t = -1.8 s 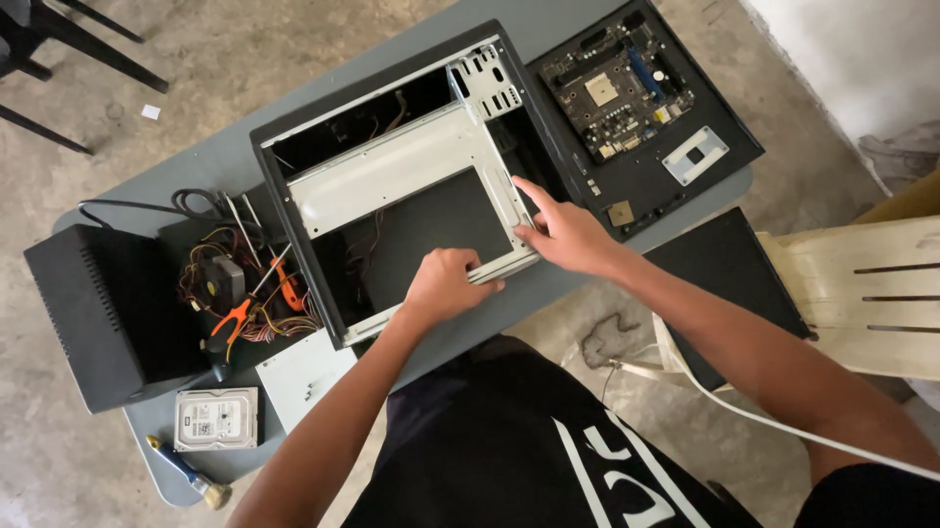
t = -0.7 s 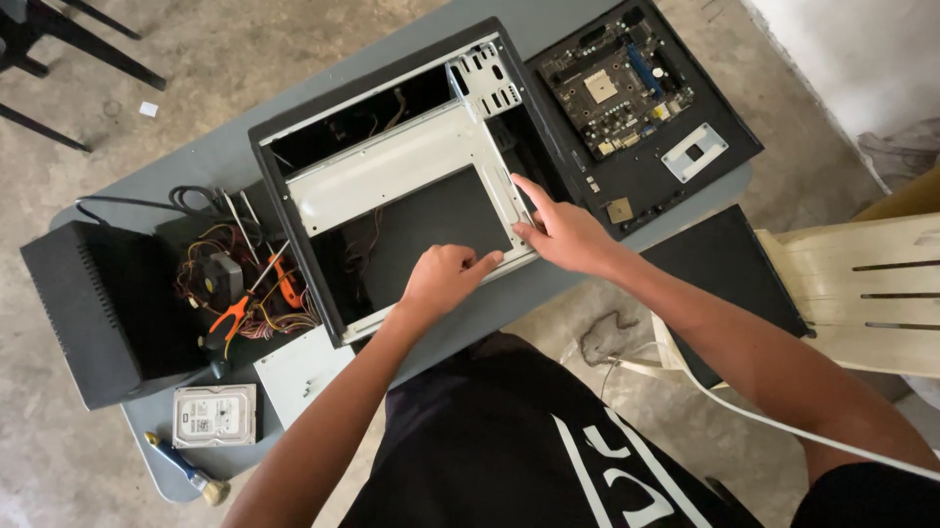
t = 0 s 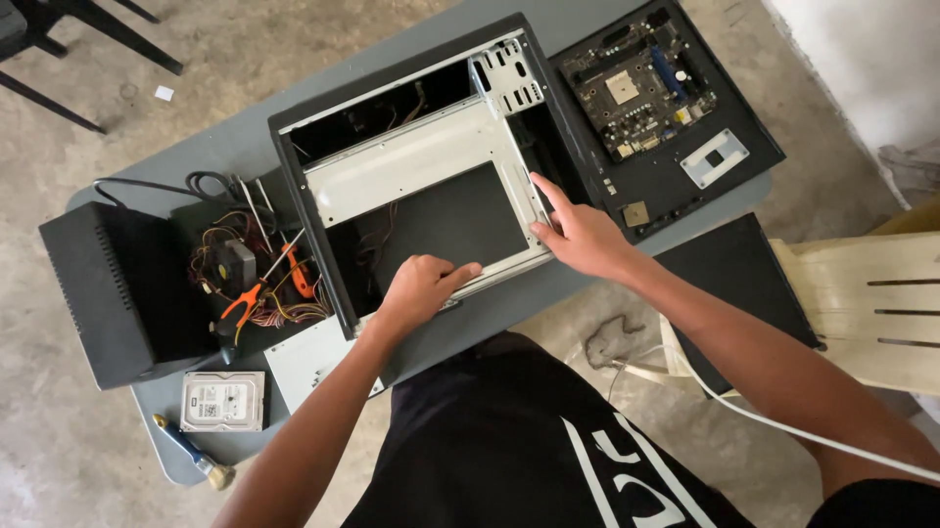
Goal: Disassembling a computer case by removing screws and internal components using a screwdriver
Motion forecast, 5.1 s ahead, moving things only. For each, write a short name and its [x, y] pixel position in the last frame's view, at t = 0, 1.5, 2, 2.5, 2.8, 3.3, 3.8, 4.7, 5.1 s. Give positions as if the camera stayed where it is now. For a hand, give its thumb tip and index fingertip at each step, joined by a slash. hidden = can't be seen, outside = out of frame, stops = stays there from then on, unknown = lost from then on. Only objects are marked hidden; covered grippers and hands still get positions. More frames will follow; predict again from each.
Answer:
left hand: [476, 269]/[449, 292] [460, 299]/[454, 291] [461, 299]/[454, 290] [463, 297]/[453, 292] [464, 297]/[454, 291] stops
right hand: [541, 231]/[532, 181] [533, 240]/[534, 179] [540, 232]/[533, 181] [528, 237]/[532, 185] [525, 233]/[538, 202] [523, 234]/[539, 208] [529, 228]/[542, 208] [526, 226]/[543, 204] [530, 224]/[544, 212]

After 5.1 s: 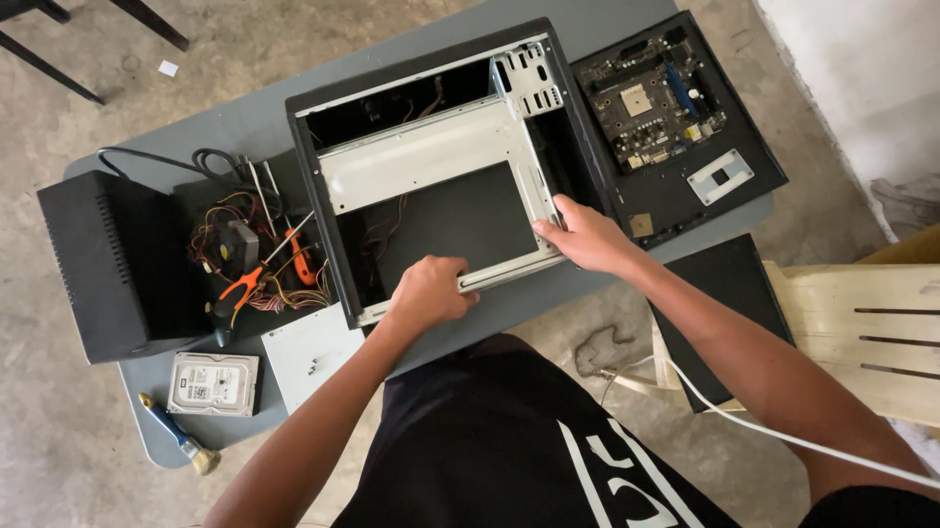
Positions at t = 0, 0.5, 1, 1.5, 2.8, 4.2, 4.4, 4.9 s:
left hand: [475, 294]/[462, 285] [479, 298]/[463, 285] [476, 303]/[464, 286] [484, 305]/[473, 278] [337, 284]/[333, 275] [323, 369]/[304, 354] [312, 350]/[296, 338] [344, 162]/[298, 126]
right hand: [540, 226]/[553, 216] [542, 228]/[555, 210] [539, 225]/[556, 223] [529, 221]/[550, 219] [534, 218]/[552, 187] [623, 194]/[638, 176] [678, 226]/[685, 218] [628, 249]/[634, 241]

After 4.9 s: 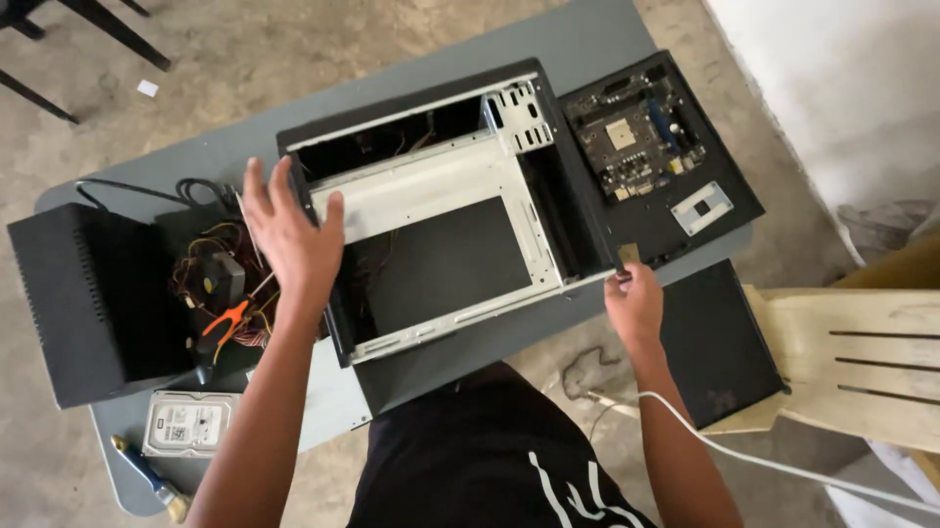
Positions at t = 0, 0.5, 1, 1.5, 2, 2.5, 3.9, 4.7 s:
orange and black screwdriver: [244, 305] [254, 286] [224, 298] [476, 222] [549, 194] [548, 186] [564, 174] [562, 181]
left hand: [334, 200]/[288, 166] [244, 295]/[237, 274] [219, 309]/[221, 309] [483, 242]/[464, 203] [359, 145]/[304, 117] [354, 157]/[309, 117] [359, 163]/[310, 118] [362, 162]/[311, 115]
right hand: [615, 279]/[620, 272] [617, 296]/[619, 293] [632, 297]/[637, 290] [514, 206]/[499, 191] [550, 183]/[539, 180] [546, 163]/[535, 163] [549, 179]/[564, 184] [563, 173]/[552, 187]

